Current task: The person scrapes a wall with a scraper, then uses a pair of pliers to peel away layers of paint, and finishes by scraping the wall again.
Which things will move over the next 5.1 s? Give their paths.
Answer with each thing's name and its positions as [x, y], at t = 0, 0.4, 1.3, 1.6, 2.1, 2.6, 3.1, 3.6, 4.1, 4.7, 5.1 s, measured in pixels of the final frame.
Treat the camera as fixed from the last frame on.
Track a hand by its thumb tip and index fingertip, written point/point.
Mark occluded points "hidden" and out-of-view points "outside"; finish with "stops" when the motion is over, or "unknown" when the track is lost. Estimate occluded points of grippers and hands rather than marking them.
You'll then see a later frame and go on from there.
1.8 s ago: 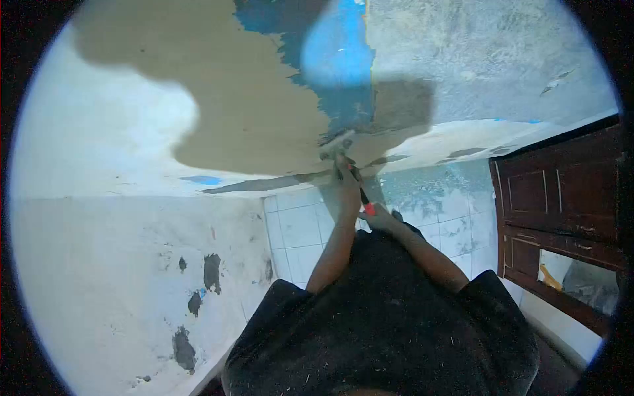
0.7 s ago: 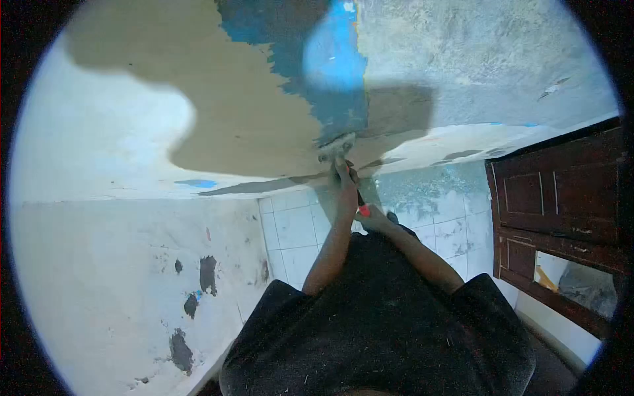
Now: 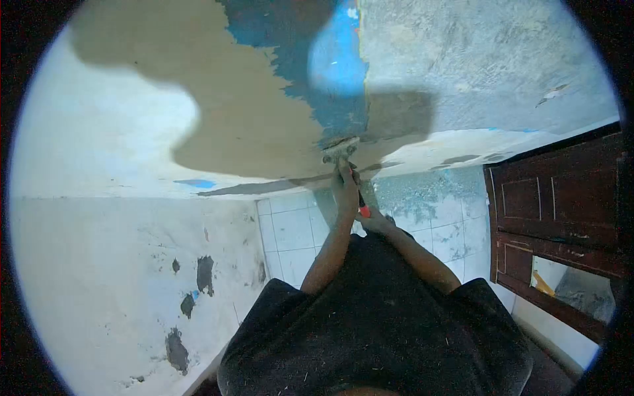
wall scraper with red and black handle: [354, 176] [355, 175] [353, 177] [355, 174] [350, 177] [347, 178] [347, 182] [351, 179] [348, 181] [335, 181] [342, 180]
left hand: [343, 162]/[354, 170] [344, 163]/[356, 170] [339, 163]/[351, 173] [339, 162]/[351, 172] [337, 161]/[347, 168] [336, 162]/[344, 168] [338, 168]/[344, 175] [338, 164]/[347, 175] [338, 165]/[347, 174] [326, 160]/[336, 169] [333, 165]/[342, 171]
right hand: [353, 217]/[361, 221] [354, 216]/[362, 220] [352, 216]/[361, 221] [354, 213]/[359, 215] [345, 216]/[353, 222] [342, 215]/[348, 221] [339, 221]/[344, 229] [344, 218]/[349, 222] [342, 224]/[349, 231] [333, 221]/[337, 220] [337, 219]/[342, 224]

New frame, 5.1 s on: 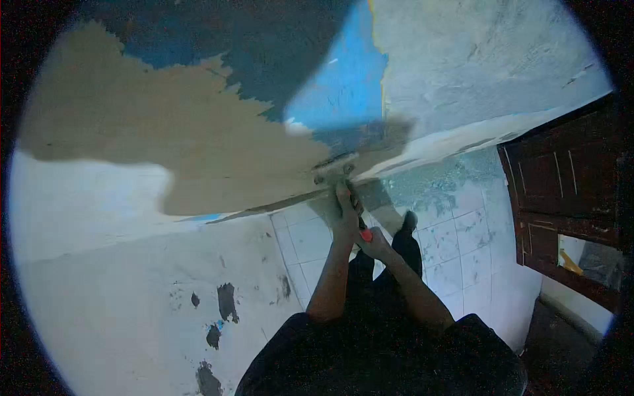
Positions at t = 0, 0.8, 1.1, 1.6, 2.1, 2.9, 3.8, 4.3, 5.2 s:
wall scraper with red and black handle: [353, 197] [351, 205] [350, 202] [351, 202] [355, 200] [358, 201] [365, 198] [381, 200] [394, 195]
left hand: [340, 186]/[351, 190] [337, 190]/[348, 199] [340, 188]/[348, 196] [338, 189]/[347, 196] [341, 186]/[354, 195] [341, 189]/[355, 195] [342, 190]/[358, 196] [354, 185]/[372, 187] [359, 182]/[379, 182]
right hand: [353, 237]/[360, 240] [351, 245]/[356, 249] [351, 242]/[356, 247] [350, 246]/[354, 247] [351, 244]/[358, 249] [358, 243]/[364, 246] [380, 237]/[390, 240] [405, 233]/[409, 230] [426, 226]/[435, 228]

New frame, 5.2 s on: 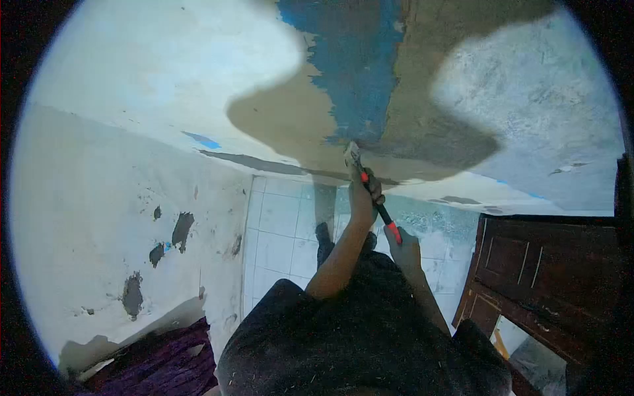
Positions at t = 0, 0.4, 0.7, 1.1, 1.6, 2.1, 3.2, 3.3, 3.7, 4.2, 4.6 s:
right hand: [386, 229]/[393, 236] [387, 227]/[395, 236] [388, 228]/[399, 238] [391, 231]/[402, 242] [396, 232]/[406, 240] [393, 230]/[405, 240] stops

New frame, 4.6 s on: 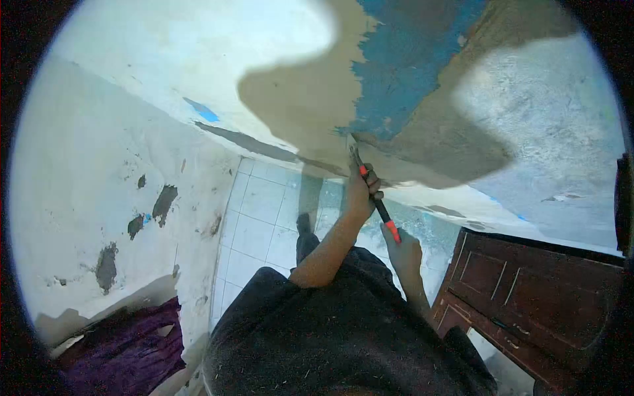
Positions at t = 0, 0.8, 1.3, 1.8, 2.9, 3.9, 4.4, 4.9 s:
wall scraper with red and black handle: [371, 187] [370, 191] [357, 183] [337, 171] [361, 183] [364, 181] [375, 172] [389, 172]
left hand: [352, 160]/[368, 169] [352, 163]/[367, 174] [348, 158]/[358, 171] [340, 148]/[345, 160] [364, 164]/[366, 177] [366, 159]/[370, 175] [382, 154]/[383, 171] [399, 154]/[400, 170]
right hand: [384, 227]/[393, 240] [382, 234]/[391, 247] [350, 219]/[351, 230] [313, 209]/[314, 215] [341, 222]/[346, 226] [350, 220]/[354, 218] [355, 210]/[358, 214] [358, 208]/[360, 214]

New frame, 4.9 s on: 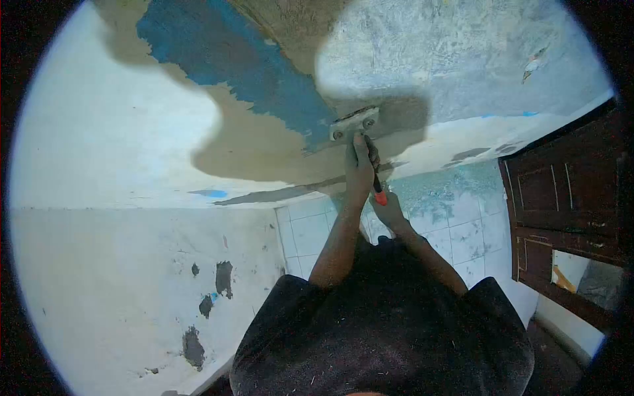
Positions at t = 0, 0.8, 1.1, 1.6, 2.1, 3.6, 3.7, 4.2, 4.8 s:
wall scraper with red and black handle: [371, 155] [384, 157] [383, 158] [396, 156] [399, 158] [403, 162] [405, 163] [410, 167] [406, 170]
left hand: [356, 139]/[370, 150] [347, 131]/[379, 142] [342, 132]/[377, 143] [345, 132]/[379, 140] [355, 135]/[382, 141] [361, 145]/[386, 146] [363, 144]/[386, 146] [364, 143]/[384, 146] [365, 148]/[381, 150]
right hand: [372, 200]/[378, 204] [423, 213]/[423, 200] [429, 212]/[431, 196] [439, 209]/[441, 191] [447, 204]/[449, 188] [451, 202]/[458, 194] [450, 200]/[457, 193] [454, 205]/[461, 198] [444, 202]/[455, 199]

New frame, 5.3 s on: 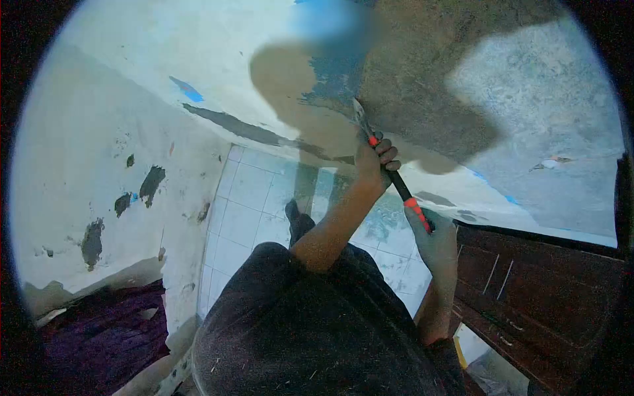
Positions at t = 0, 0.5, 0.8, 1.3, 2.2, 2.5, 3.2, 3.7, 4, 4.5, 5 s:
wall scraper with red and black handle: [387, 164] [383, 164] [386, 165] [385, 168] [382, 164] [378, 163] [356, 160] [353, 152] [344, 152] stops
left hand: [364, 128]/[377, 139] [362, 131]/[375, 142] [360, 129]/[375, 139] [360, 130]/[372, 140] [362, 135]/[371, 141] [356, 132]/[367, 139] [347, 132]/[359, 147] [345, 123]/[353, 140] [333, 120]/[344, 134] stops
right hand: [412, 213]/[418, 222] [408, 212]/[413, 223] [410, 211]/[417, 222] [408, 215]/[416, 225] [406, 209]/[413, 223] [402, 209]/[408, 221] [340, 204]/[344, 214] [336, 199]/[341, 201] [332, 196]/[338, 198] [329, 193]/[330, 197] [327, 200]/[329, 200]

